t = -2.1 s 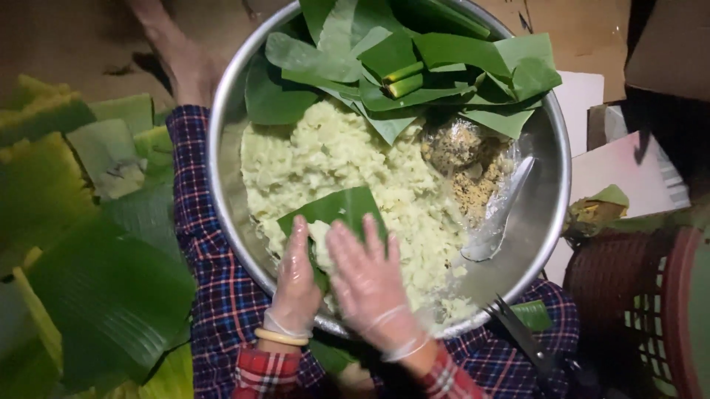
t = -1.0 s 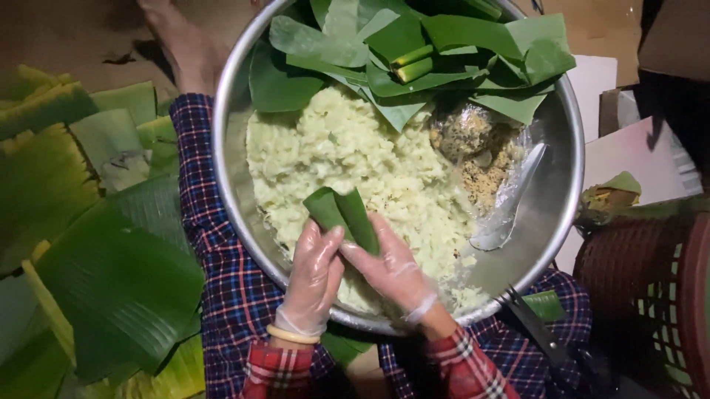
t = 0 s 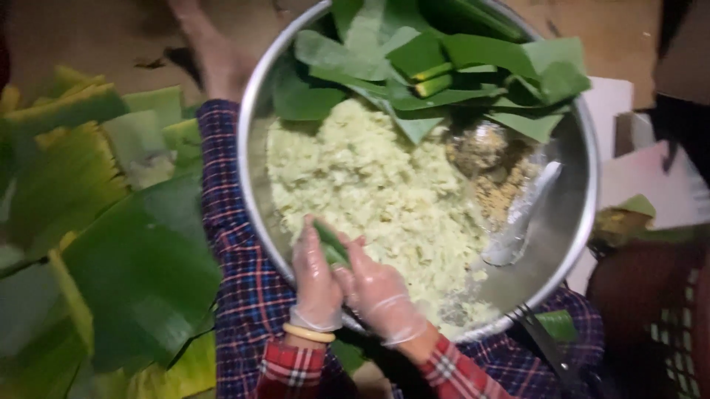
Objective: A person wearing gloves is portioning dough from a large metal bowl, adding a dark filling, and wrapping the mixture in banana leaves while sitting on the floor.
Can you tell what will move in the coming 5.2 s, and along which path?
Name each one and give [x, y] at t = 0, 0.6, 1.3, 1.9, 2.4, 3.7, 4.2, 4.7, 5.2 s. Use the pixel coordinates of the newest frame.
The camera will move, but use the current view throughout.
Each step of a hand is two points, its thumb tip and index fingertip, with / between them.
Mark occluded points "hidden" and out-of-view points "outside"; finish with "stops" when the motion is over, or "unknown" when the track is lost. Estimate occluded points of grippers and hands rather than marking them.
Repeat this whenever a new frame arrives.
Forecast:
pale green dough portion: hidden hidden hidden [361, 234] [375, 241] [360, 234] [370, 238] [378, 233] [395, 243]
left hand: [308, 224]/[326, 230] [140, 267]/[93, 233] [365, 225]/[376, 201] [371, 220]/[379, 201] [384, 227]/[390, 221] [363, 219]/[378, 210] [380, 231]/[382, 207] [348, 208]/[373, 194] [383, 236]/[376, 189]
right hand: [335, 264]/[329, 223] [369, 321]/[368, 295] [370, 318]/[384, 312] [361, 256]/[361, 234] [386, 245]/[387, 231] [507, 191]/[501, 175] [503, 192]/[501, 185] [424, 245]/[406, 221] [404, 246]/[396, 215]

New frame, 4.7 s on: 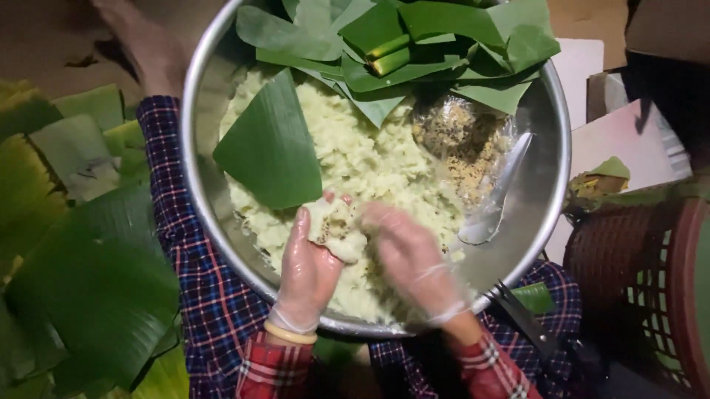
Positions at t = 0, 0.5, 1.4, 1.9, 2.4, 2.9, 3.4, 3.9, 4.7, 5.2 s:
pale green dough portion: [335, 228] [350, 237] [324, 233] [353, 246] [345, 296] stops
left hand: [299, 206]/[327, 188] [332, 231]/[324, 183] [328, 225]/[322, 195] [334, 223]/[356, 191] [297, 213]/[306, 200] [300, 216]/[301, 204] [295, 215]/[302, 196] [302, 214]/[305, 199] [312, 218]/[313, 200] [314, 219]/[318, 202]
right hand: [380, 236]/[358, 213] [361, 239]/[350, 208] [335, 261]/[325, 246] [345, 262]/[365, 205] [352, 287]/[335, 264] [352, 280]/[337, 273] [344, 286]/[337, 263] [352, 292]/[335, 271] stops

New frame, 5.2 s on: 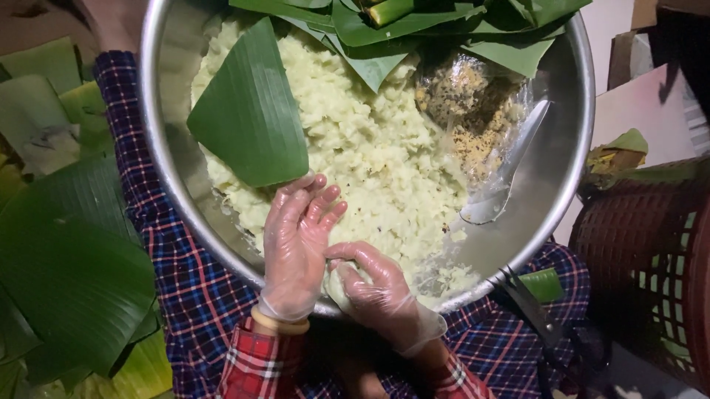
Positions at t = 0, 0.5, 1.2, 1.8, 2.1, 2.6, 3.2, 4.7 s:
pale green dough portion: [342, 285] [341, 285] [340, 286] [336, 287] [335, 286] [336, 284] [340, 282] [329, 230]
left hand: [305, 198]/[309, 177] [309, 199]/[318, 182] [310, 200]/[319, 184] [309, 202]/[320, 186] [307, 202]/[321, 184] [312, 201]/[323, 185] [311, 201]/[323, 182] [329, 192]/[333, 169]
right hand: [345, 275]/[327, 259] [341, 275]/[328, 259] [337, 276]/[329, 259] [330, 271]/[331, 266] [328, 275]/[330, 270] [325, 280]/[333, 271] [304, 295]/[313, 275] [323, 230]/[319, 206]

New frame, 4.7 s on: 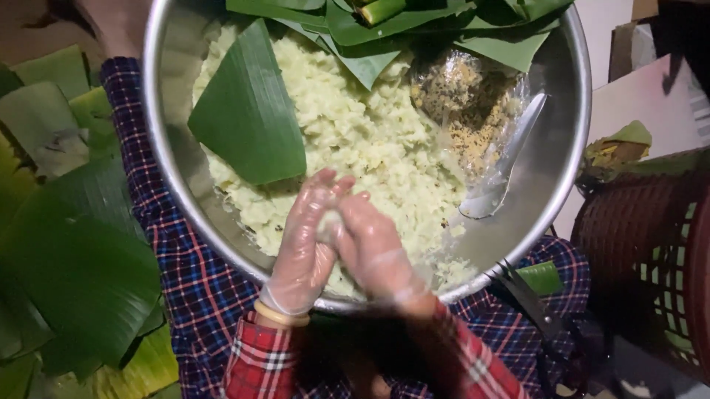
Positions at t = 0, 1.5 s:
pale green dough portion: [330, 226] [337, 198]
left hand: [330, 189]/[333, 166] [299, 177]/[330, 161]
right hand: [324, 225]/[320, 203] [370, 195]/[359, 187]

